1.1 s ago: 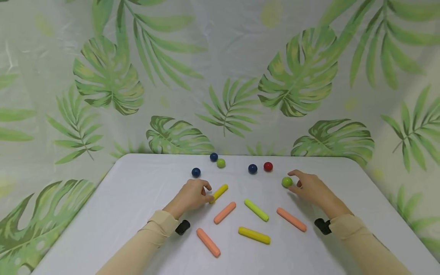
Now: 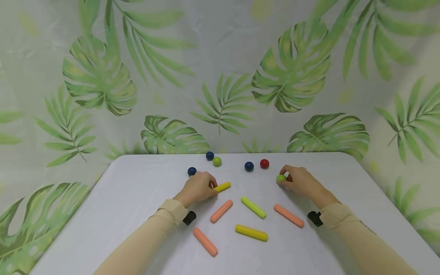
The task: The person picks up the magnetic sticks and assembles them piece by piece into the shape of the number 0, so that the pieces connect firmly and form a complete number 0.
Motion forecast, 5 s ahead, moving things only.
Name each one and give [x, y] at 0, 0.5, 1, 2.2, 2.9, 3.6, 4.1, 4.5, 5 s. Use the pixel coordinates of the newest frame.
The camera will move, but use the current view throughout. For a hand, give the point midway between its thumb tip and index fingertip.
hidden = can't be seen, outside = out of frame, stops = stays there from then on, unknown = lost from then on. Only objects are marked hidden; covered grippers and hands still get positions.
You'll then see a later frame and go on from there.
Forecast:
yellow magnetic stick: [220, 189] [230, 182] [238, 182] [242, 181] [241, 180] [241, 180] [241, 181] [241, 181] [237, 179]
green magnetic ball: [281, 180] [269, 181] [259, 182] [257, 182] [258, 182] [258, 182] [258, 182] [258, 182] [254, 181]
dark blue magnetic ball: [192, 172] [192, 172] [192, 172] [192, 172] [192, 172] [192, 172] [192, 172] [195, 173] [203, 174]
left hand: [220, 190] [230, 184] [237, 181] [238, 178] [216, 166] [199, 166] [200, 171] [201, 172] [210, 173]
right hand: [282, 179] [270, 181] [260, 182] [260, 183] [260, 183] [260, 183] [260, 183] [260, 183] [256, 181]

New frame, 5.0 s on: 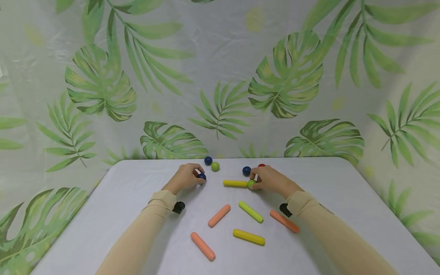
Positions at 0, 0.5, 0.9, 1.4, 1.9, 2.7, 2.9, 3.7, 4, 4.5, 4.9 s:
dark blue magnetic ball: [201, 178] [211, 181] [214, 181] [217, 182] stops
left hand: [208, 177] [216, 180] [220, 180] [222, 181] [223, 181] [222, 180] [220, 178] [223, 207] [223, 213] stops
right hand: [254, 185] [253, 185] [253, 185] [253, 185] [253, 185] [251, 183] [249, 182] [229, 179] [223, 180] stops

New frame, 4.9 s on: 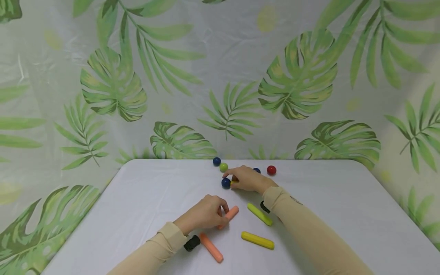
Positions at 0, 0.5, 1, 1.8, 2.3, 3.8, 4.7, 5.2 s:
salmon orange magnetic stick: [228, 217] [224, 208] [223, 203] [224, 199] stops
left hand: [231, 218] [226, 208] [225, 202] [227, 198] [227, 198] [218, 160] stops

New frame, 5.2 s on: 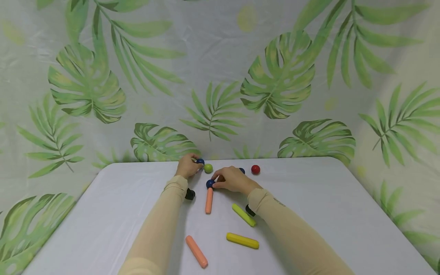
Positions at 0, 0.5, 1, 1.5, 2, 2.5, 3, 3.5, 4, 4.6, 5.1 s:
dark blue magnetic ball: [200, 163] [194, 167] [191, 181] [193, 194] [196, 207] [200, 215] [204, 217] stops
left hand: [205, 162] [199, 167] [196, 180] [198, 193] [199, 205] [203, 214] [206, 217] [207, 216] [208, 217] [199, 227] [198, 234]
right hand: [215, 182] [215, 183] [216, 182] [215, 182] [215, 182] [215, 182] [215, 182] [215, 183] [217, 187] [211, 209] [208, 213]

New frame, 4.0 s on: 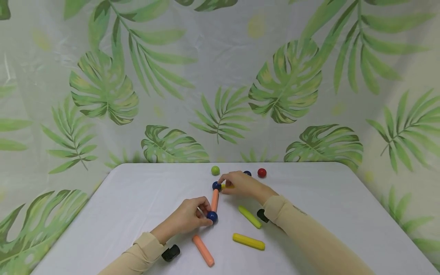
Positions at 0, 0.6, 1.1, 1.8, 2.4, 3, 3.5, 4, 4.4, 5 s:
salmon orange magnetic stick: [203, 251] [203, 251] [204, 251] [195, 256] [194, 258] [190, 259] [204, 249] [210, 242] stops
left hand: [215, 217] [206, 226] [206, 233] [204, 236] [199, 243] [199, 250] [210, 238] [215, 232] [216, 230] [214, 228]
right hand: [223, 188] [218, 210] [215, 214] [215, 215] [215, 214] [216, 214] [217, 214] [217, 214] [217, 215] [220, 210]

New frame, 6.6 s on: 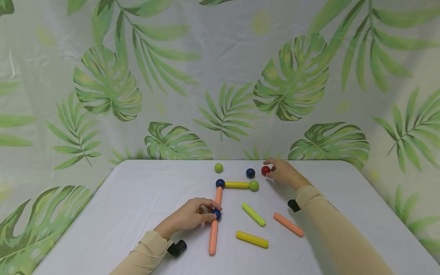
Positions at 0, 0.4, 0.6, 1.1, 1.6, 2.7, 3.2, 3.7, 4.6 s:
red magnetic ball: [265, 170] [266, 174] [267, 176] [266, 183] [259, 202] [230, 261] [224, 264] [218, 264] [214, 262]
right hand: [267, 169] [267, 172] [268, 174] [267, 183] [260, 202] [233, 262] [227, 266] [221, 265] [218, 262]

